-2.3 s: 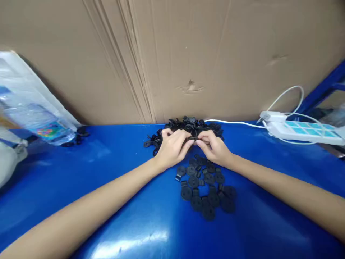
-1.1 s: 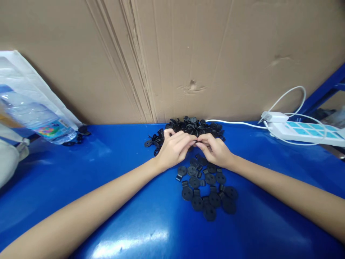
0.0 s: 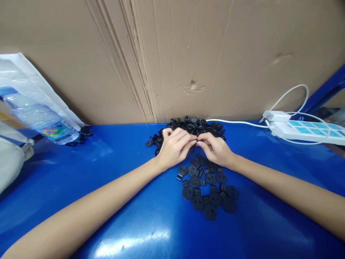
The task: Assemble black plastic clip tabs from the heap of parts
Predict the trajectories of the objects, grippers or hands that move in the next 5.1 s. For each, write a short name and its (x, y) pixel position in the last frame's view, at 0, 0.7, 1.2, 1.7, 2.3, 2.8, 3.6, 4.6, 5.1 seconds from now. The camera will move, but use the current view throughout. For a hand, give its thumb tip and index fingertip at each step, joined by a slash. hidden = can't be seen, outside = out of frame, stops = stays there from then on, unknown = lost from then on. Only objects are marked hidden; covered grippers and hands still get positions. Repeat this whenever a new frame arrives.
left hand: (194, 141)/(195, 140) (192, 141)/(195, 138) (192, 143)/(195, 143) (192, 143)/(195, 143) (190, 141)/(195, 142) (193, 144)/(196, 145) (197, 141)/(190, 142) (197, 144)/(190, 146) (197, 144)/(190, 146)
right hand: (199, 144)/(196, 141) (200, 140)/(197, 140) (198, 141)/(195, 143) (199, 137)/(196, 135) (205, 131)/(202, 132) (205, 135)/(195, 135) (201, 147)/(192, 132) (199, 144)/(203, 150) (199, 143)/(205, 151)

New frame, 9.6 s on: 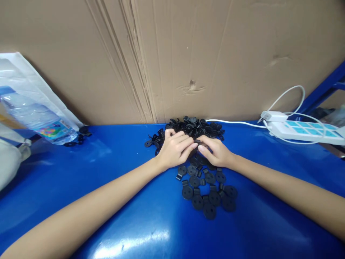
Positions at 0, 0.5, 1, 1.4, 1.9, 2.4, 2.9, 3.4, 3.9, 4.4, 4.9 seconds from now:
right hand: (198, 148)/(198, 149) (199, 145)/(197, 145) (199, 145)/(196, 145) (197, 147)/(200, 152) (197, 147)/(202, 152) stops

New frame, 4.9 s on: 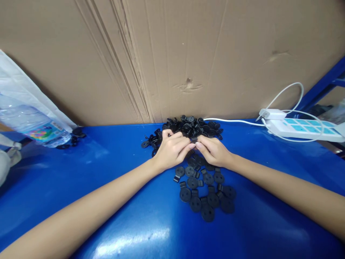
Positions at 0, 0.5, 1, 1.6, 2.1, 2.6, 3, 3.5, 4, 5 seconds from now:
left hand: (193, 145)/(185, 151) (194, 145)/(185, 151) (193, 144)/(187, 147) (194, 146)/(187, 148) (192, 143)/(185, 149) (193, 144)/(185, 150) (192, 144)/(186, 149) (193, 145)/(187, 149) (194, 145)/(187, 146) (195, 145)/(187, 144)
right hand: (196, 146)/(201, 151) (197, 144)/(199, 149) (197, 145)/(200, 151) (197, 145)/(200, 151) (196, 146)/(197, 149) (196, 147)/(192, 141) (197, 146)/(194, 145) (196, 145)/(191, 138) (198, 142)/(194, 137) (195, 146)/(192, 146)

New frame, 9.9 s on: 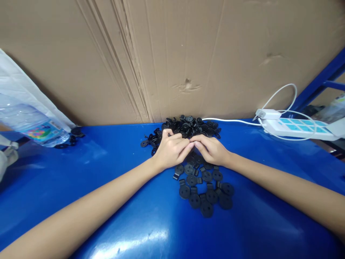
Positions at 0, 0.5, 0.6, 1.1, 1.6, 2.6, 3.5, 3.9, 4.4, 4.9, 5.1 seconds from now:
left hand: (193, 144)/(184, 150) (193, 145)/(185, 149) (194, 146)/(185, 149) (197, 148)/(184, 150) (191, 143)/(186, 145) (192, 144)/(184, 153) (196, 153)/(185, 160) (196, 154)/(184, 160) (193, 146)/(186, 151) (193, 143)/(187, 142) (191, 143)/(188, 142)
right hand: (196, 145)/(189, 143) (198, 142)/(190, 140) (198, 141)/(191, 139) (199, 140)/(194, 137) (195, 144)/(193, 145) (195, 144)/(196, 149) (194, 149)/(190, 149) (199, 139)/(192, 138) (197, 140)/(193, 137) (197, 145)/(191, 141) (194, 144)/(195, 125)

